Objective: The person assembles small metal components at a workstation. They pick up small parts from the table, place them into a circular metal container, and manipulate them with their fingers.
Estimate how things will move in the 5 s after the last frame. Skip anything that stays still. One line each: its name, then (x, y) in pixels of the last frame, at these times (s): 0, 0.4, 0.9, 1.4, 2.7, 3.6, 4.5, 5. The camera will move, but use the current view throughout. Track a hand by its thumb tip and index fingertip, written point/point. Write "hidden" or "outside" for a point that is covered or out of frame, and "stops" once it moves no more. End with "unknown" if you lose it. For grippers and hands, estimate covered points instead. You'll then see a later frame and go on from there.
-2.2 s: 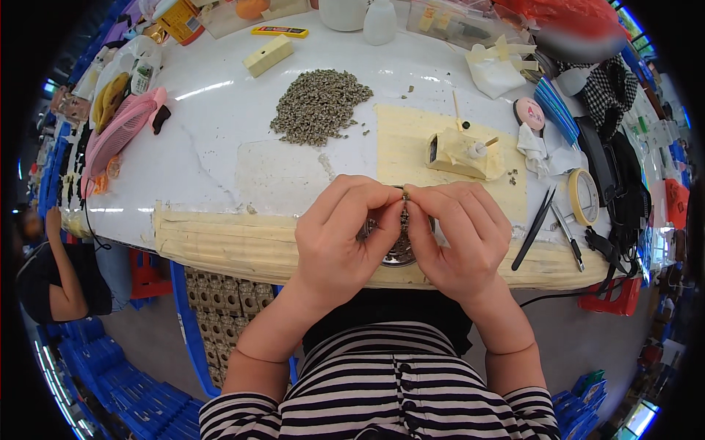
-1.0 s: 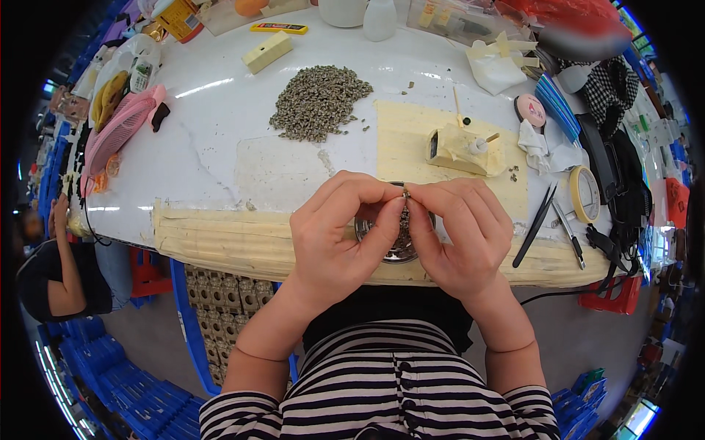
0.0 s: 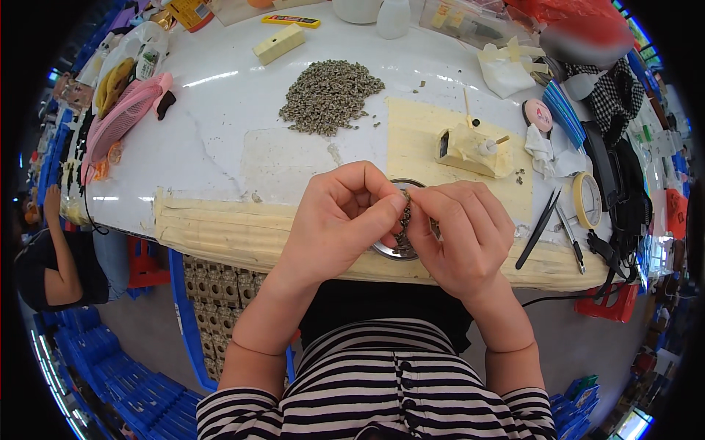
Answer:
small metal component: (407, 195) (411, 188) (417, 190) (417, 189) (411, 192) (412, 204) (423, 204) (430, 205)
left hand: (398, 196)/(396, 206) (402, 196)/(400, 196) (403, 200)/(403, 189) (404, 197)/(404, 188) (398, 194)/(410, 188) (400, 207)/(404, 200) (407, 215)/(416, 203) (410, 216)/(418, 202)
right hand: (417, 208)/(420, 191) (421, 197)/(424, 186) (424, 196)/(426, 186) (425, 196)/(430, 190) (420, 205)/(422, 184) (417, 211)/(423, 203) (426, 211)/(422, 209) (432, 206)/(431, 209)

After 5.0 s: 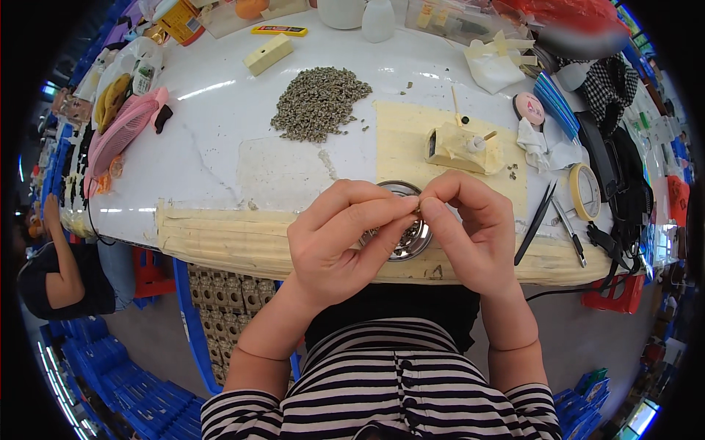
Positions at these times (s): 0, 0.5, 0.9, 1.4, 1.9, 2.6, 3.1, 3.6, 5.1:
small metal component: (419, 205) (407, 200) (405, 198) (406, 194) (406, 193) (406, 196) (401, 192) (397, 193) (402, 187)
left hand: (400, 217)/(405, 202) (387, 211)/(392, 199) (387, 206)/(391, 194) (393, 202)/(393, 192) (395, 205)/(394, 193) (393, 204)/(394, 195) (388, 201)/(392, 196) (387, 198)/(390, 198) (389, 194)/(389, 186)
right hand: (420, 206)/(420, 209) (411, 207)/(416, 201) (411, 204)/(415, 197) (412, 199)/(417, 191) (415, 199)/(422, 191) (414, 201)/(420, 195) (410, 196)/(414, 187) stops

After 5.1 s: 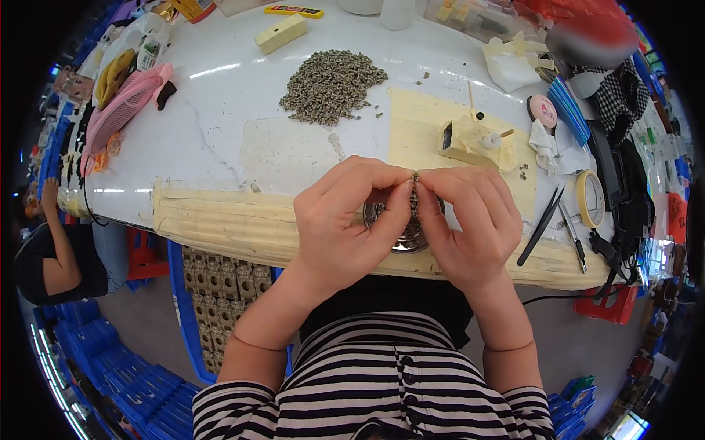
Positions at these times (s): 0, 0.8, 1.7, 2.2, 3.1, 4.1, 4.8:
small metal component: (415, 177) (413, 182) (413, 188) (414, 186) (401, 184) (425, 194) (425, 194)
left hand: (400, 184)/(402, 176) (401, 190)/(402, 183) (400, 198)/(402, 192) (398, 195)/(401, 187) (388, 185)/(391, 183) (411, 198)/(412, 189) (413, 193)/(413, 189)
right hand: (423, 185)/(428, 175) (421, 187)/(425, 175) (421, 196)/(427, 190) (422, 194)/(426, 189) (477, 212)/(477, 203) (432, 200)/(444, 196) (430, 199)/(442, 192)

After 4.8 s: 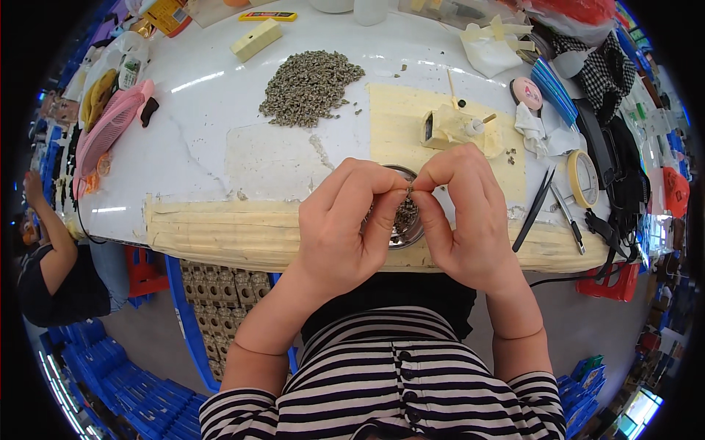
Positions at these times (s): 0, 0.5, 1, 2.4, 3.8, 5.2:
small metal component: (410, 188) (408, 188) (409, 185) (406, 186) (397, 183) (393, 181)
left hand: (398, 188)/(397, 184) (396, 191)/(395, 188) (396, 188)/(395, 184) (394, 192)/(391, 186) (390, 194)/(388, 189) (384, 192)/(381, 188)
right hand: (416, 192)/(426, 184) (415, 190)/(422, 185) (413, 186)/(426, 181) (414, 189)/(422, 180) (401, 191)/(414, 191) (406, 190)/(409, 180)

